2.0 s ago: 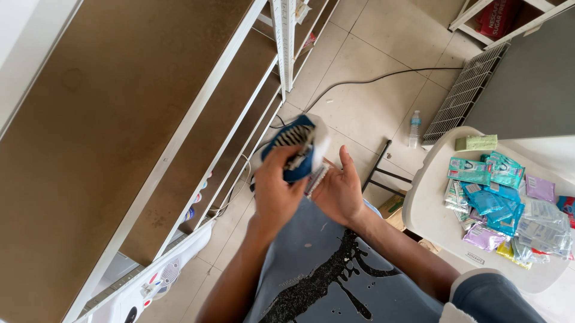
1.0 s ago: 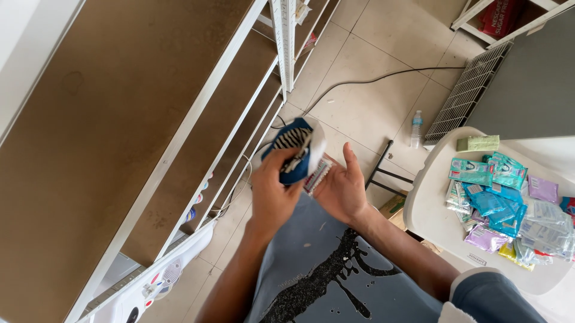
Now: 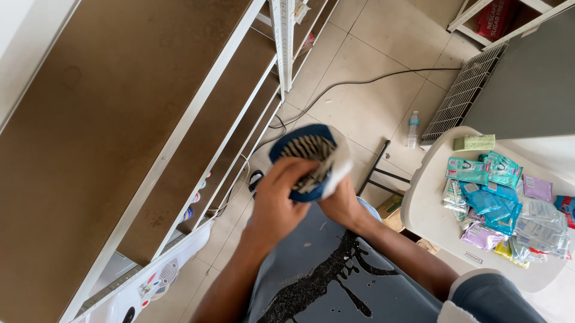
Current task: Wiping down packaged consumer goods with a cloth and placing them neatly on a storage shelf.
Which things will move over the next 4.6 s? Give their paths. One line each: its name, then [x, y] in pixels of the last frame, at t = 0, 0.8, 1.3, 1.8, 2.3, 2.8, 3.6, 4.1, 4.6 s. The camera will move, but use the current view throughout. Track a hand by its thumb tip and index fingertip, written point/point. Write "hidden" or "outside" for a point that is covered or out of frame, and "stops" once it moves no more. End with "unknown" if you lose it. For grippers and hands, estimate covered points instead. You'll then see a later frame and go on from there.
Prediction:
blue, white and striped cloth: [312, 161] [319, 172] [306, 164] [262, 147] [266, 173] [271, 178] [283, 149] [289, 154] [289, 153]
clear and pink cotton swab packet: hidden hidden hidden [302, 180] [297, 172] [306, 181] [310, 176] [315, 183] [315, 183]
left hand: [316, 191]/[314, 167] [320, 197]/[318, 173] [313, 191]/[308, 169] [267, 153]/[255, 140] [269, 162]/[267, 154] [277, 165]/[277, 158] [294, 168]/[283, 152] [301, 176]/[289, 158] [300, 176]/[290, 158]
right hand: [308, 187]/[306, 171] [307, 189]/[304, 170] [307, 192]/[304, 178] [299, 189]/[287, 167] [311, 212]/[315, 151] [304, 191]/[291, 173] [309, 182]/[302, 167] [313, 186]/[307, 174] [314, 185]/[309, 175]

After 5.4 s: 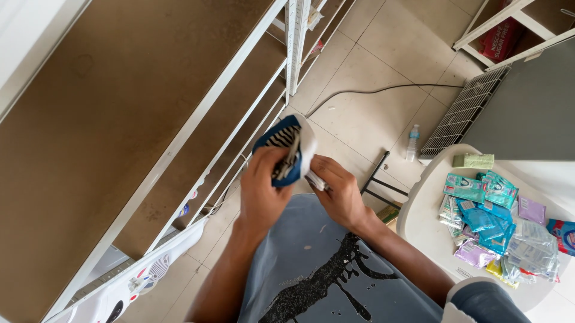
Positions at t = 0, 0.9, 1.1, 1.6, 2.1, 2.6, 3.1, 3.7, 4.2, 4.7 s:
blue, white and striped cloth: [287, 149] [288, 156] [290, 144] [288, 150] [290, 157] [290, 154] [292, 149] [299, 152] [298, 168] [287, 174]
clear and pink cotton swab packet: [315, 179] [321, 167] [314, 177] [313, 185] [315, 184] [311, 181] [311, 182] [314, 185] [314, 182] [313, 180]
left hand: [300, 172]/[289, 156] [294, 173]/[284, 155] [294, 167]/[284, 148] [292, 175]/[285, 153] [289, 179]/[285, 157] [301, 179]/[292, 156] [303, 176]/[295, 154] [311, 176]/[300, 153] [309, 192]/[293, 166] [294, 194]/[284, 166]
right hand: [313, 181]/[308, 166] [318, 164]/[309, 147] [311, 172]/[301, 160] [307, 182]/[297, 164] [309, 180]/[297, 161] [341, 150]/[292, 160] [344, 154]/[294, 157] [343, 153]/[297, 157] [349, 151]/[299, 148] [313, 188]/[310, 164]

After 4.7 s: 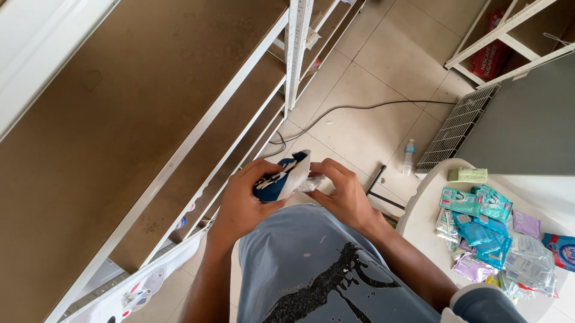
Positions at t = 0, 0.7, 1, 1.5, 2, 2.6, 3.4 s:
blue, white and striped cloth: [284, 178] [282, 159] [301, 171] [288, 163] [283, 157] [277, 159] [261, 168]
clear and pink cotton swab packet: [310, 184] [309, 184] [311, 186] [315, 190] [311, 185] [305, 188] [295, 192]
left hand: [291, 198]/[282, 170] [293, 179]/[282, 160] [308, 196]/[300, 174] [303, 191]/[293, 172] [297, 182]/[287, 165] [274, 179]/[271, 159] [275, 186]/[263, 160]
right hand: [310, 192]/[307, 169] [307, 188]/[306, 174] [311, 190]/[311, 183] [308, 193]/[304, 180] [311, 190]/[310, 174] [305, 195]/[296, 178] [319, 182]/[318, 177]

